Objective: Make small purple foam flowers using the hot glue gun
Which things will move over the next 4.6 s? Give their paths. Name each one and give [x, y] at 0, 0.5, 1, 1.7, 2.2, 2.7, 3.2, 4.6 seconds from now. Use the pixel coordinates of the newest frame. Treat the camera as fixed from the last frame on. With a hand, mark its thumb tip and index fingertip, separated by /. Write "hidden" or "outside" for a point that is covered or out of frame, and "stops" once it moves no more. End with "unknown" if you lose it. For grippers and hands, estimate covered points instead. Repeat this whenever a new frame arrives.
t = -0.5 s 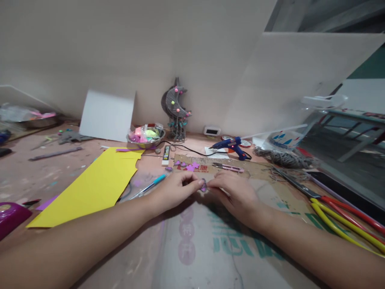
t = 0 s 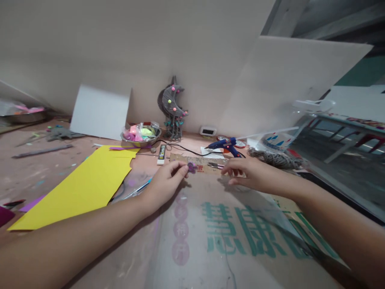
purple foam flower: [191, 168] [177, 157] [178, 157] [183, 162] [193, 170] [197, 175] [200, 183] [197, 174]
left hand: [189, 168]/[190, 174] [175, 154]/[175, 163] [175, 155]/[176, 164] [181, 159]/[180, 169] [190, 170]/[192, 174] [193, 173]/[194, 174] [195, 183]/[201, 183] [192, 173]/[190, 178]
right hand: [228, 179]/[225, 176] [204, 189]/[192, 168] [185, 220]/[167, 195] outside [226, 177]/[219, 173] [225, 167]/[223, 171] [202, 177]/[201, 172] [208, 172]/[211, 179]

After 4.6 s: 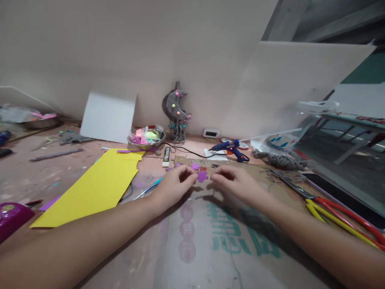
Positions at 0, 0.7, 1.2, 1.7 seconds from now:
purple foam flower: [202, 176] [191, 165] [195, 169] [196, 169]
left hand: [197, 175]/[195, 180] [189, 163]/[185, 170] [192, 169]/[189, 175] [192, 169]/[189, 174]
right hand: [213, 174]/[215, 181] [237, 167]/[252, 181] [241, 155]/[238, 148] [224, 153]/[227, 155]

